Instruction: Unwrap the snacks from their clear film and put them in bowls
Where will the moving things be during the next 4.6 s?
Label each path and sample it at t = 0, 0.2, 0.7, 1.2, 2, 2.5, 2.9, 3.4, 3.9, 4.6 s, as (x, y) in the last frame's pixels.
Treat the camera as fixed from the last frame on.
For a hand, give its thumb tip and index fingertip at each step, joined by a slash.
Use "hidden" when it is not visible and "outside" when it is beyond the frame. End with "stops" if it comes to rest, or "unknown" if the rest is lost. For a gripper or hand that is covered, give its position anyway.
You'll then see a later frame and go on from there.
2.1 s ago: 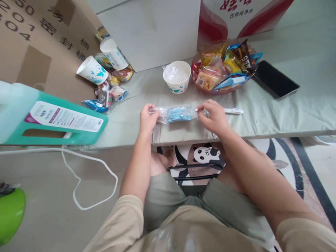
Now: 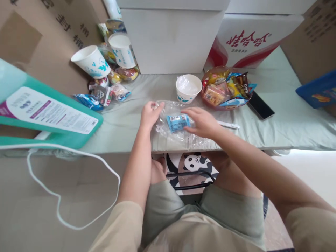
light blue snack packet: (178, 122) (177, 124) (221, 81) (222, 86) stops
clear plastic film: (177, 126) (176, 124) (185, 126) (181, 125) (189, 126) (185, 125) (180, 131) (181, 128) (182, 121) (191, 132)
left hand: (161, 105)/(157, 110) (158, 103)/(155, 112) (164, 102)/(161, 110) (165, 128)/(163, 114) (161, 115)/(161, 120) (157, 117)/(157, 122) (152, 128)/(152, 128) (162, 122)/(161, 113) (159, 110)/(170, 114) (182, 119)/(180, 120)
right hand: (185, 129)/(179, 118) (181, 130)/(174, 117) (221, 81)/(228, 68) (203, 152)/(197, 142) (214, 127)/(211, 127) (212, 123)/(207, 124) (206, 129)/(208, 119) (196, 132)/(193, 119) (184, 119)/(187, 122) (205, 121)/(201, 118)

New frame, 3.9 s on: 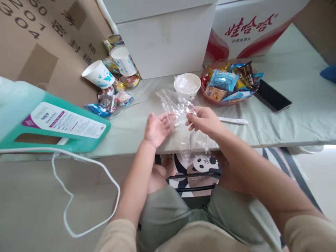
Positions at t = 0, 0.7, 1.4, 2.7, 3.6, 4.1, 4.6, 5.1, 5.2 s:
clear plastic film: (182, 119) (193, 130) (194, 126) (193, 118) (183, 78) (189, 87) (188, 84) (187, 81) (187, 81)
left hand: (155, 110)/(169, 113) (182, 118)/(181, 118) (186, 119)/(180, 111) (174, 116)/(170, 108) (176, 86)/(175, 82) (187, 92)/(192, 89) (186, 95)/(188, 89) (146, 96)/(145, 93) (139, 99)/(135, 93)
right hand: (183, 117)/(187, 120) (207, 118)/(202, 115) (203, 116)/(205, 105) (203, 120)/(205, 114) (211, 109)/(209, 110) (208, 109)/(206, 114) (202, 111)/(200, 117) (191, 119)/(190, 123) (189, 120)/(189, 124)

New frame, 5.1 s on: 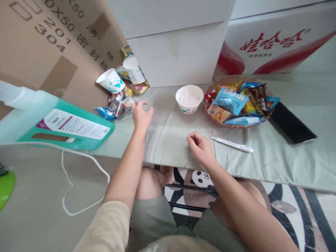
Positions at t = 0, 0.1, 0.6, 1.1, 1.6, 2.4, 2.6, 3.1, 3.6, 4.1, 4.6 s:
white utility knife: (232, 144) (232, 144) (232, 144) (232, 144) (230, 143) (218, 143) (231, 143) (238, 143) stops
blue and white snack packet: (128, 105) (128, 104) (127, 98) (192, 135) (189, 129) (188, 125) (189, 128) (187, 130) (185, 136) (183, 137) (181, 135)
clear plastic film: (128, 105) (128, 104) (127, 98) (192, 136) (189, 129) (188, 125) (189, 128) (187, 130) (176, 133) (176, 134) (181, 136)
left hand: (148, 106)/(148, 104) (143, 108)/(140, 101) (129, 99)/(128, 96) (191, 138)/(189, 125) (189, 135)/(184, 119) (184, 129)/(180, 119) (186, 133)/(180, 118) (181, 127)/(181, 129) (164, 124)/(166, 124) (171, 125)/(169, 125) (159, 122)/(158, 118)
right hand: (188, 138)/(187, 141) (186, 139)/(186, 142) (186, 139)/(187, 142) (196, 134)/(198, 131) (230, 145)/(229, 140) (217, 145)/(211, 140) (231, 145)/(227, 140) (204, 140)/(200, 133) (195, 137)/(190, 133) (192, 134)/(188, 132) (216, 143)/(207, 143)

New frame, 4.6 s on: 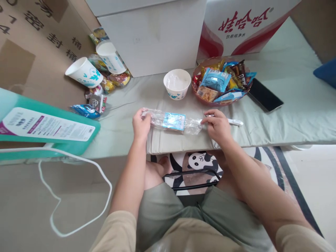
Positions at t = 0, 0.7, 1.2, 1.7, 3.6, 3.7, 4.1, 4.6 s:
blue and white snack packet: (174, 121) (173, 120) (173, 123) (173, 119) (222, 66) (222, 65) (223, 62) (219, 60)
clear plastic film: (174, 122) (175, 121) (172, 134) (172, 137) (175, 122) stops
left hand: (149, 112)/(147, 109) (156, 119)/(156, 121) (158, 137)/(160, 137) (159, 117)/(160, 121) (160, 103)/(156, 106) stops
right hand: (207, 122)/(199, 124) (199, 119)/(197, 121) (191, 130)/(188, 131) (183, 130)/(180, 118) (221, 54)/(211, 50) (218, 56)/(210, 53) (224, 63)/(208, 56) (220, 62)/(219, 51)

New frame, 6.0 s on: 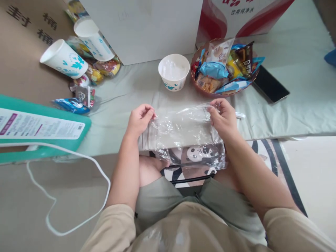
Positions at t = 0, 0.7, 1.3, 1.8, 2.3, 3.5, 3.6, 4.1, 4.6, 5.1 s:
clear plastic film: (187, 137) (186, 137) (182, 124) (186, 120) (178, 125) (168, 126) (168, 125) (171, 126) (188, 141) (187, 170)
left hand: (155, 112)/(154, 112) (154, 106)/(150, 109) (154, 110)/(150, 102) (155, 112)/(151, 106) (151, 103)/(150, 102) (143, 126)/(143, 117) (146, 127)/(146, 119) (148, 112)/(155, 121) (162, 134)/(167, 124) (179, 145)/(181, 143)
right hand: (207, 108)/(209, 106) (201, 117)/(206, 114) (203, 114)/(208, 112) (209, 108)/(211, 105) (203, 129)/(202, 130) (192, 149)/(192, 151) (192, 150)/(192, 151) (194, 150)/(193, 152) (208, 136)/(202, 127) (191, 150)/(197, 146)

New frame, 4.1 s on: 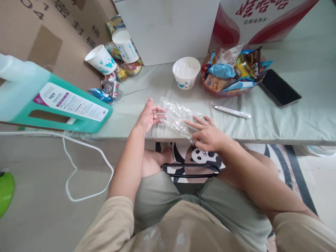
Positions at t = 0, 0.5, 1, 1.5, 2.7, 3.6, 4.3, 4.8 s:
clear plastic film: (177, 118) (190, 128) (186, 153) (184, 146) (191, 134) (196, 116) (194, 107) (195, 113)
left hand: (159, 101)/(163, 111) (168, 120)/(174, 113) (182, 131)/(184, 129) (182, 129)/(180, 129) (181, 129)/(184, 128) (183, 95)/(183, 93) (187, 110)/(189, 106) (182, 110)/(188, 107)
right hand: (196, 142)/(195, 144) (208, 123)/(204, 117) (192, 135)/(198, 134) (189, 134)/(189, 133) (203, 118)/(203, 123) (207, 104)/(212, 108) (203, 107)/(206, 107) (210, 108)/(210, 112)

